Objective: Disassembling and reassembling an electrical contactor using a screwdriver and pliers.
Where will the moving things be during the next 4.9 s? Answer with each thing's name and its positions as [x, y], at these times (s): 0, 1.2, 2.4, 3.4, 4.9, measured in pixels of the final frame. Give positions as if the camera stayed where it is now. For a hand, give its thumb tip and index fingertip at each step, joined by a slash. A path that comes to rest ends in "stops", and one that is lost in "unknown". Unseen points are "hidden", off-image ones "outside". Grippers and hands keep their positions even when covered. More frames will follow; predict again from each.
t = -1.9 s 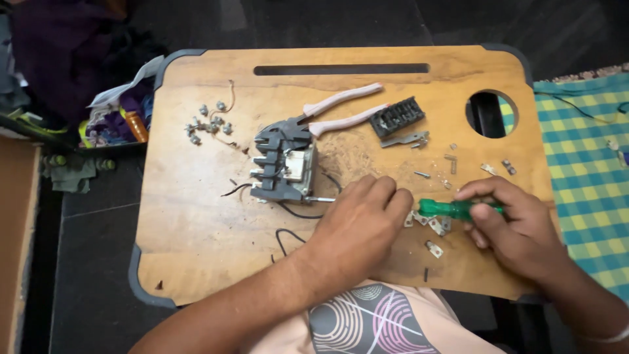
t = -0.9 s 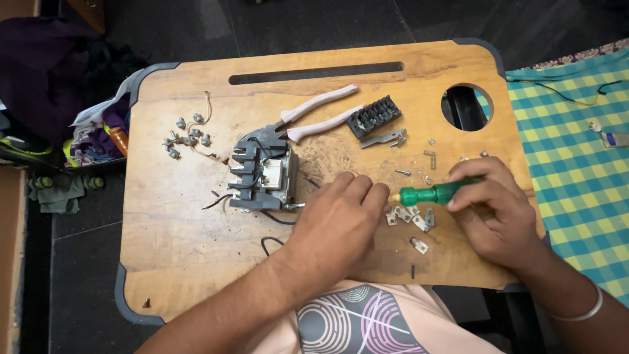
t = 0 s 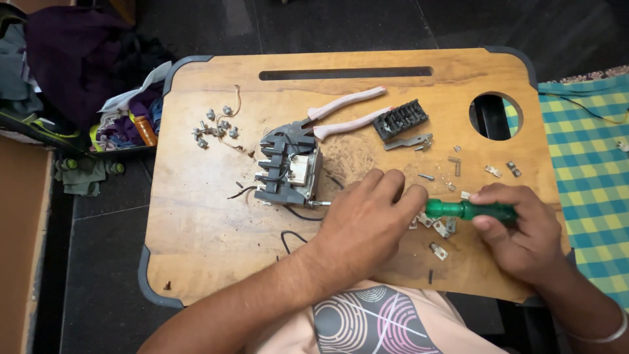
green-handled screwdriver with yellow shaft: [427, 207] [443, 228] [282, 200] [290, 199] [289, 200]
left hand: [396, 221]/[412, 200] [409, 242]/[412, 225] [301, 219]/[273, 139] [314, 215]/[270, 143] [314, 215]/[271, 144]
right hand: [477, 218]/[478, 195] [476, 224]/[474, 205] [331, 207]/[328, 193] [339, 196]/[342, 199] [339, 198]/[343, 201]

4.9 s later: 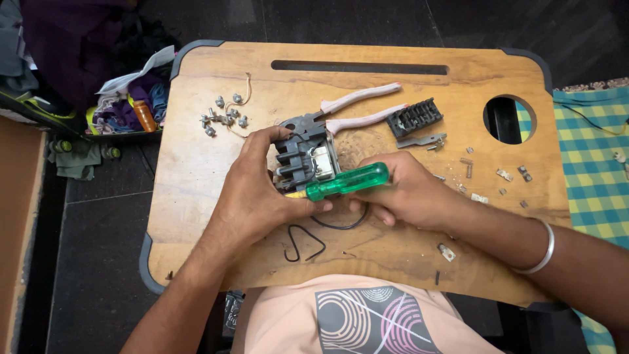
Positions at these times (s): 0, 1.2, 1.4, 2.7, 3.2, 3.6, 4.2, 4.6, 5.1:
green-handled screwdriver with yellow shaft: [301, 194] [301, 195] [300, 195] [348, 227] [483, 202] [438, 189] [438, 189] stops
grey electrical contactor body: [306, 162] [304, 162] [303, 163] [313, 164] [313, 164] [322, 165] [315, 167] stops
left hand: [327, 211]/[284, 135] [325, 210]/[283, 134] [323, 211]/[282, 132] [359, 215]/[342, 181] [454, 240]/[475, 191] [339, 216]/[313, 115] [329, 210]/[311, 123] stops
right hand: [352, 194]/[356, 198] [392, 207]/[384, 192] [389, 213]/[383, 203] [505, 215]/[488, 146] [510, 208]/[498, 190] [485, 199]/[473, 179] [484, 196]/[474, 179] [482, 191]/[469, 176] [482, 192]/[468, 175]

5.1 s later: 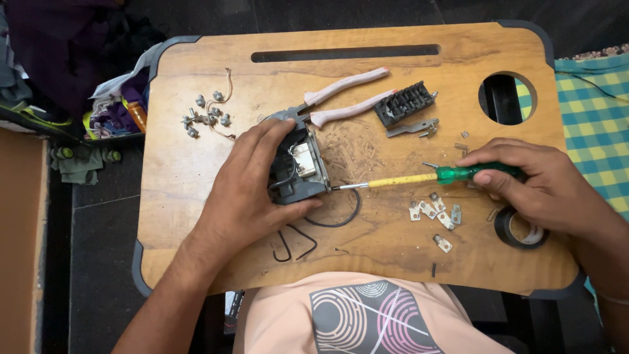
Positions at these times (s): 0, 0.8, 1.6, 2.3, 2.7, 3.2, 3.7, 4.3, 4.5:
green-handled screwdriver with yellow shaft: [429, 177] [422, 170] [424, 177] [422, 180] [426, 184] [426, 180] [425, 186] [439, 190] [447, 190]
left hand: [317, 210]/[291, 122] [318, 206]/[293, 118] [318, 212]/[292, 121] [317, 209]/[294, 122] [317, 211]/[294, 122] [321, 216]/[289, 119] [429, 244]/[443, 196] [415, 209]/[411, 189] [420, 203]/[413, 189]
right hand: [476, 182]/[462, 166] [440, 180]/[428, 161] [439, 187]/[430, 165] [449, 179]/[433, 173] [453, 195]/[442, 173] [444, 187]/[440, 167] [455, 191]/[453, 174] [463, 198]/[457, 180] [460, 209]/[456, 182]

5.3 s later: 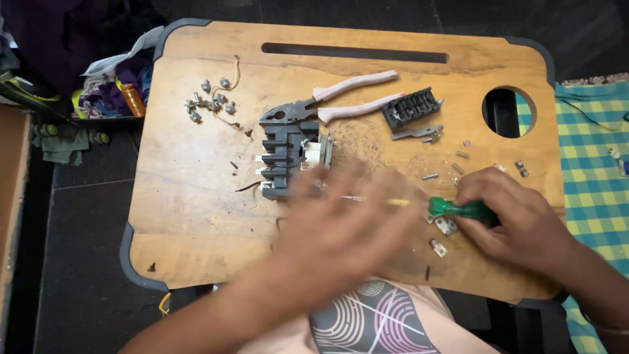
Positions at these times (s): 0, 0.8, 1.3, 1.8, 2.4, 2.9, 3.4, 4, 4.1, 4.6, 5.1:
green-handled screwdriver with yellow shaft: [427, 206] [420, 217] [420, 205] [421, 203] [421, 200] [421, 198] [423, 193] [424, 190] [424, 193] [421, 200] [421, 198]
grey electrical contactor body: [295, 158] [300, 170] [301, 170] [300, 169] [301, 169] [301, 168] [298, 163] stops
left hand: [404, 237]/[417, 191] [318, 208]/[333, 148] [318, 206]/[332, 150] [319, 203]/[330, 148] [312, 206]/[330, 144] [316, 200]/[327, 144] [314, 195]/[322, 136] stops
right hand: [455, 221]/[460, 196] [441, 233]/[434, 209] [442, 219]/[439, 195] [440, 219]/[443, 197] [439, 211]/[440, 192] [435, 217]/[439, 193] [444, 215]/[447, 193] [438, 216]/[443, 182] [438, 213]/[440, 184] [432, 222]/[432, 193] [434, 222]/[433, 188]

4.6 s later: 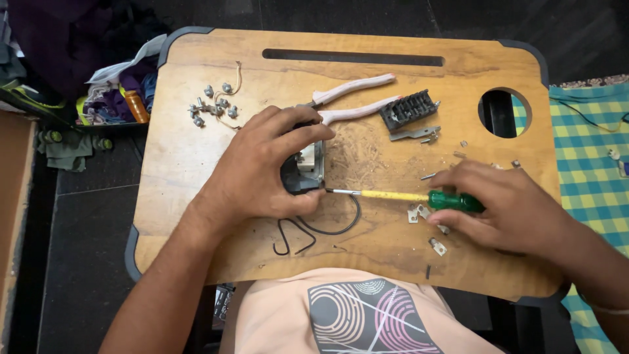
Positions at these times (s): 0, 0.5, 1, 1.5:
green-handled screwdriver with yellow shaft: [421, 198] [421, 196] [420, 186] [419, 182]
right hand: [432, 219]/[432, 190] [434, 219]/[433, 186] [426, 208]/[433, 175] [433, 188]/[438, 171]

